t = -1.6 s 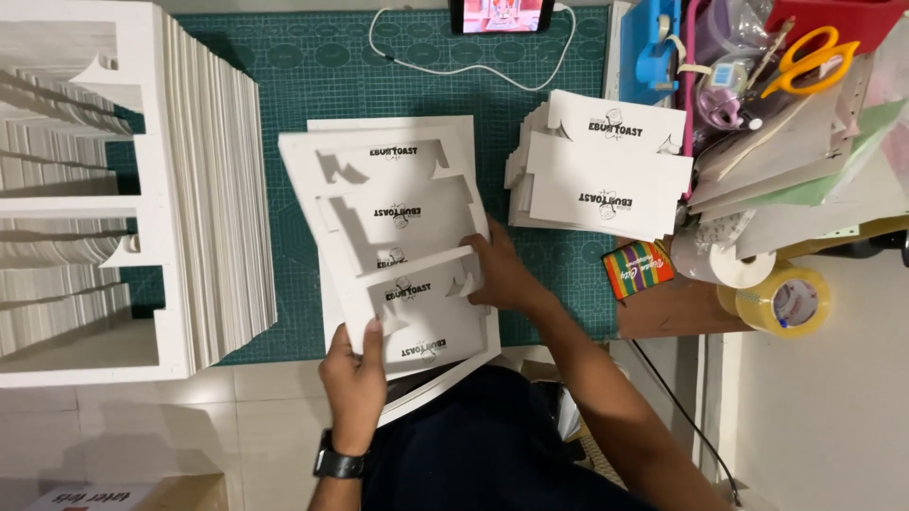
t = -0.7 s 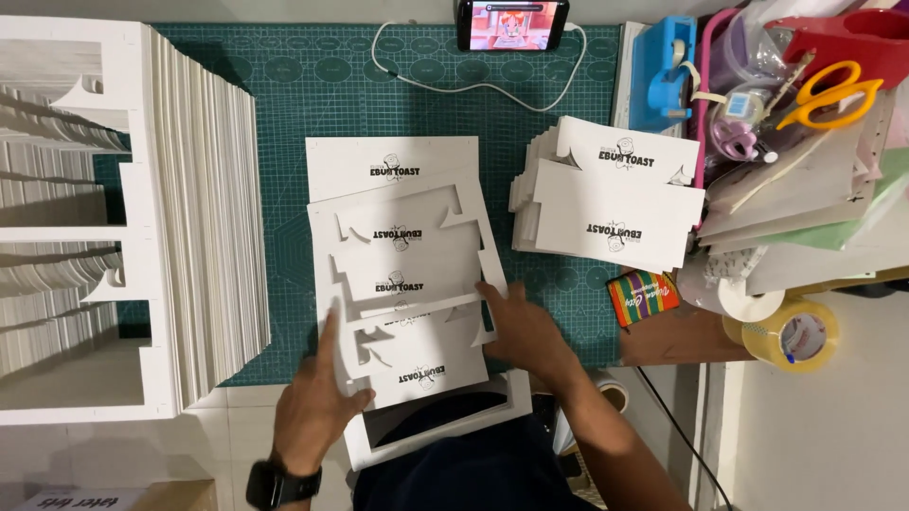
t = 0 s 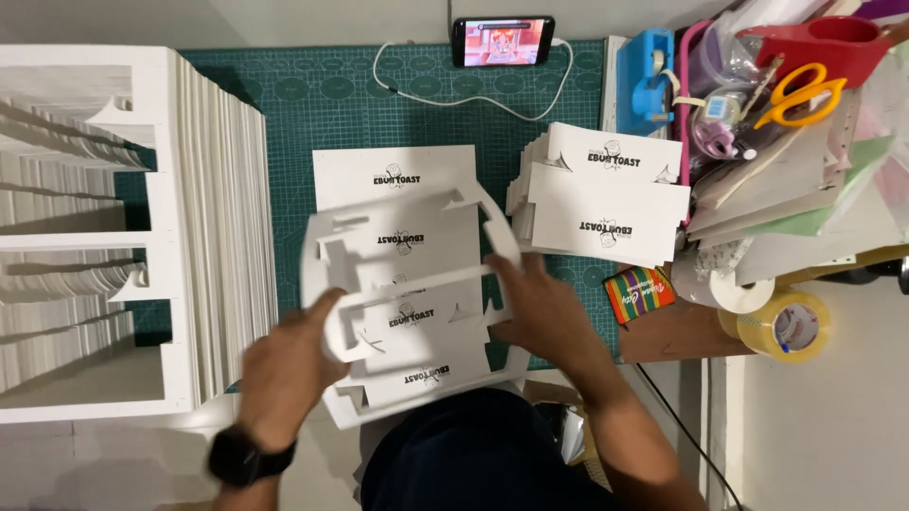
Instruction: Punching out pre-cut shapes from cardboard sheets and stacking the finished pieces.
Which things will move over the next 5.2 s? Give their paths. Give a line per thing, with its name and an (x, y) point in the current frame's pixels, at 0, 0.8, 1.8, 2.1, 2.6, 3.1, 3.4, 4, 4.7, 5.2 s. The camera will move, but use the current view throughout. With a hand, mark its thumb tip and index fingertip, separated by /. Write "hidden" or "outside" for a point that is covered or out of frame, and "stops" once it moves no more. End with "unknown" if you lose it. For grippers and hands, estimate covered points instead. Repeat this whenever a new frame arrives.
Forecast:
white cardboard offcut frame: (415, 288) (335, 298) (91, 234) (109, 233) (96, 241) (88, 235) (83, 234) (83, 228) (72, 220) (83, 219)
left hand: (344, 371)/(343, 298) (179, 376)/(184, 329) outside outside outside outside outside outside outside outside
right hand: (498, 330)/(489, 268) (418, 372)/(416, 296) (122, 316)/(137, 232) (121, 317)/(139, 232) (142, 320)/(134, 235) (122, 328)/(111, 233) (113, 345)/(157, 263) (373, 412)/(413, 385) (404, 415)/(440, 394) (418, 401)/(455, 399)

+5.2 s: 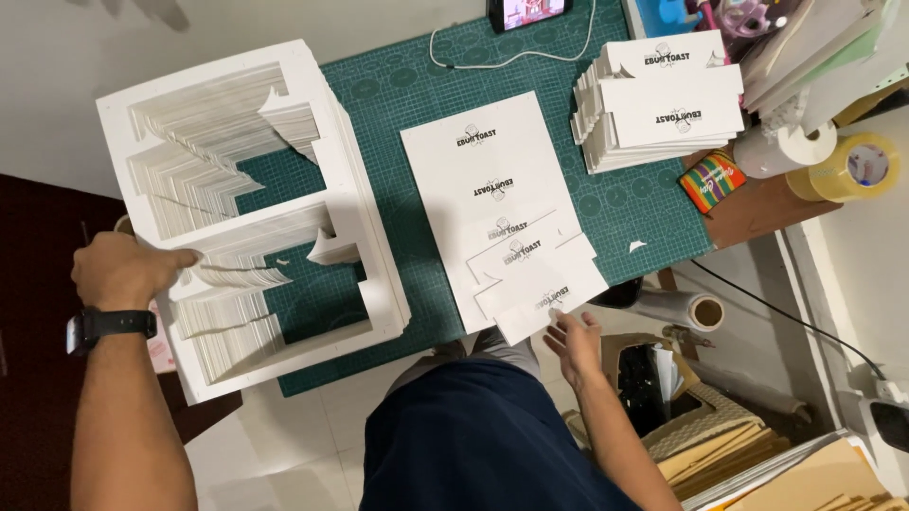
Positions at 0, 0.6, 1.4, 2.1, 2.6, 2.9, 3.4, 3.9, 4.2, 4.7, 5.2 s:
printed cardboard cut-outs: (537, 280) (540, 276) (660, 202) (685, 77) stops
left hand: (201, 255)/(146, 251) (195, 214)/(109, 180) (342, 164)/(300, 127) (478, 275)/(448, 261) (475, 319)/(455, 314) (472, 314)/(455, 312) (474, 301)/(461, 301) (481, 293)/(461, 309) (484, 289)/(461, 311) (475, 300)/(460, 307) (464, 298)/(454, 295)
right hand: (559, 310)/(584, 311) (556, 299)/(554, 297) (676, 237)/(675, 226) (699, 100)/(690, 109) (628, 244)/(630, 252) (592, 263)/(592, 248) (597, 257)/(593, 243) (597, 243)/(592, 242) (593, 255)/(586, 248) (595, 251)/(593, 243) (604, 235)/(589, 203)

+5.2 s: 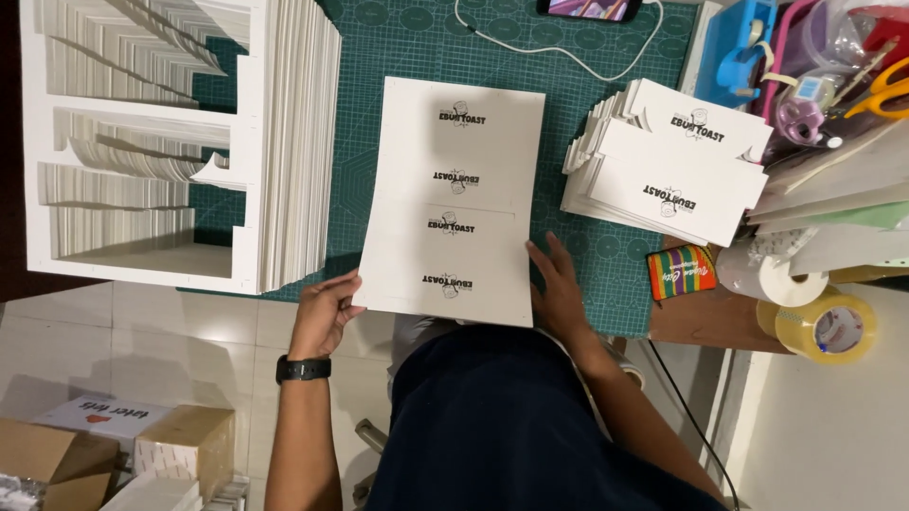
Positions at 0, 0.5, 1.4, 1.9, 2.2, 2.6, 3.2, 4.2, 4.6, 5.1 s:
left hand: (358, 282)/(355, 274) (378, 246)/(345, 201) (382, 168)/(372, 174) (347, 267)/(348, 244) (383, 284)/(369, 256) (371, 274)/(369, 261) (397, 229)/(379, 234) (389, 265)/(367, 271) (384, 266)/(371, 267) (384, 259)/(370, 259)
right hand: (528, 282)/(526, 244) (514, 233)/(511, 229) (511, 161)/(512, 160) (525, 277)/(518, 262) (527, 299)/(532, 260) (516, 291)/(525, 263) (399, 255)/(412, 280) (389, 260)/(404, 278) stops

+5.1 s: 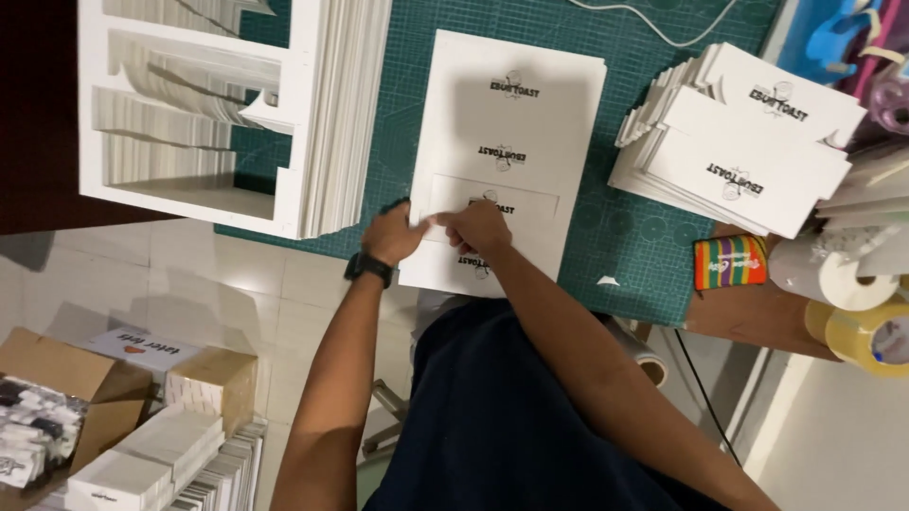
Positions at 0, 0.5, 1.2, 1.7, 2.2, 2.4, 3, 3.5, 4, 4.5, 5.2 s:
left hand: (427, 215)/(411, 215) (426, 211)/(412, 214) (430, 216)/(411, 225) (430, 229)/(412, 231) (429, 228)/(414, 229) (417, 232)/(392, 229) (533, 202)/(483, 138) (539, 226)/(500, 151) (548, 228)/(499, 145) (545, 228)/(501, 145) (516, 282)/(530, 199)
right hand: (436, 220)/(447, 236) (428, 228)/(440, 243) (430, 219)/(437, 234) (555, 229)/(555, 238) (581, 188)/(584, 202) (554, 189)/(555, 197) (547, 213)/(560, 215) (551, 238)/(560, 230) (535, 265)/(548, 260) (540, 264)/(544, 273) (544, 276)/(531, 287)

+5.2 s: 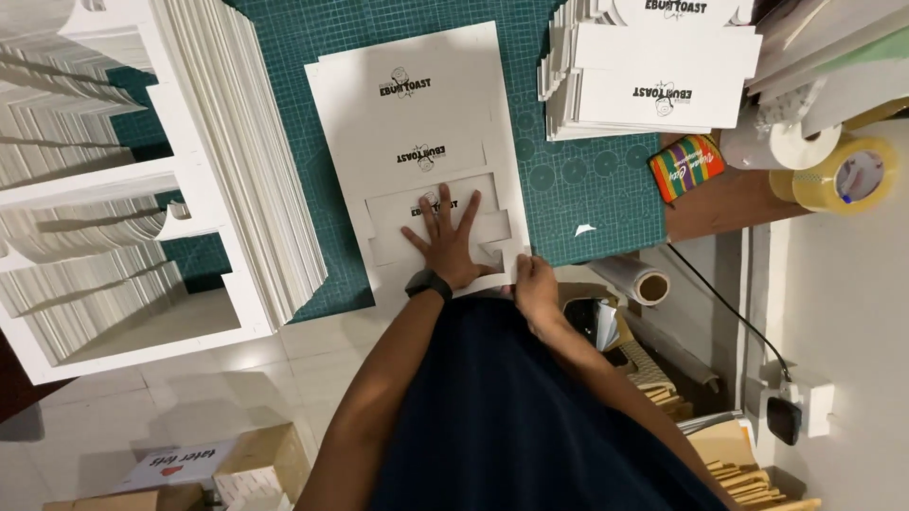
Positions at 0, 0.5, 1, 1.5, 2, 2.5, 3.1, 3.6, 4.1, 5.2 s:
left hand: (496, 273)/(476, 191) (510, 270)/(468, 190) (502, 264)/(470, 190) (487, 258)/(472, 189) (406, 269)/(389, 242) (394, 296)/(376, 289) (398, 280)/(392, 291) (384, 283)/(399, 294) (397, 272)/(392, 290) (405, 270)/(399, 292)
right hand: (519, 255)/(512, 268) (493, 243)/(507, 261) (490, 248)/(508, 260) (492, 243)/(513, 268) (498, 238)/(519, 235) (504, 246)/(527, 220) (386, 256)/(410, 270) (397, 293)/(425, 293) (398, 290)/(425, 291) (408, 287)/(432, 287)

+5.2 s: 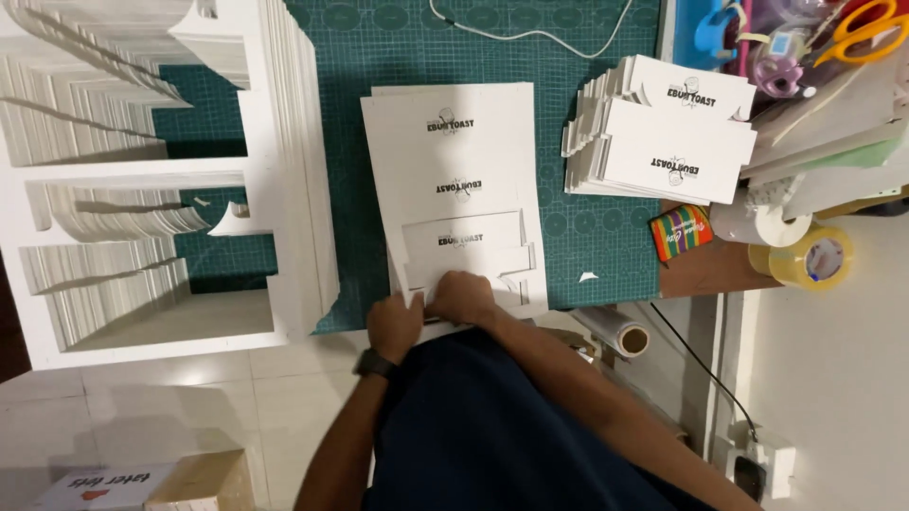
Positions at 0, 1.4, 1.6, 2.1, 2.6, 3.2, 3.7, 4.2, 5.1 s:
pre-cut printed cardboard sheets: (456, 210) (457, 214) (455, 213) (469, 216) (479, 215) (481, 210) (489, 206) (506, 207) (455, 201)
printed cardboard cut-outs: hidden (462, 271) (457, 269) (465, 266) (468, 272) (409, 360) (409, 403) (599, 214) (695, 122)
left hand: (421, 291)/(410, 312) (401, 315)/(403, 318) (428, 320)/(407, 315) (434, 311)/(410, 309) (447, 301)/(428, 311) (392, 404)/(389, 396) (416, 446)/(401, 453) (496, 306)/(452, 255) (481, 313)/(482, 302)
right hand: (423, 308)/(447, 311) (478, 299)/(474, 284) (494, 255)/(485, 246) (492, 252)/(486, 248) (491, 253)/(486, 250) (485, 271)/(483, 273) (492, 339)/(465, 273) (621, 250)/(617, 246) (681, 188)/(666, 202)

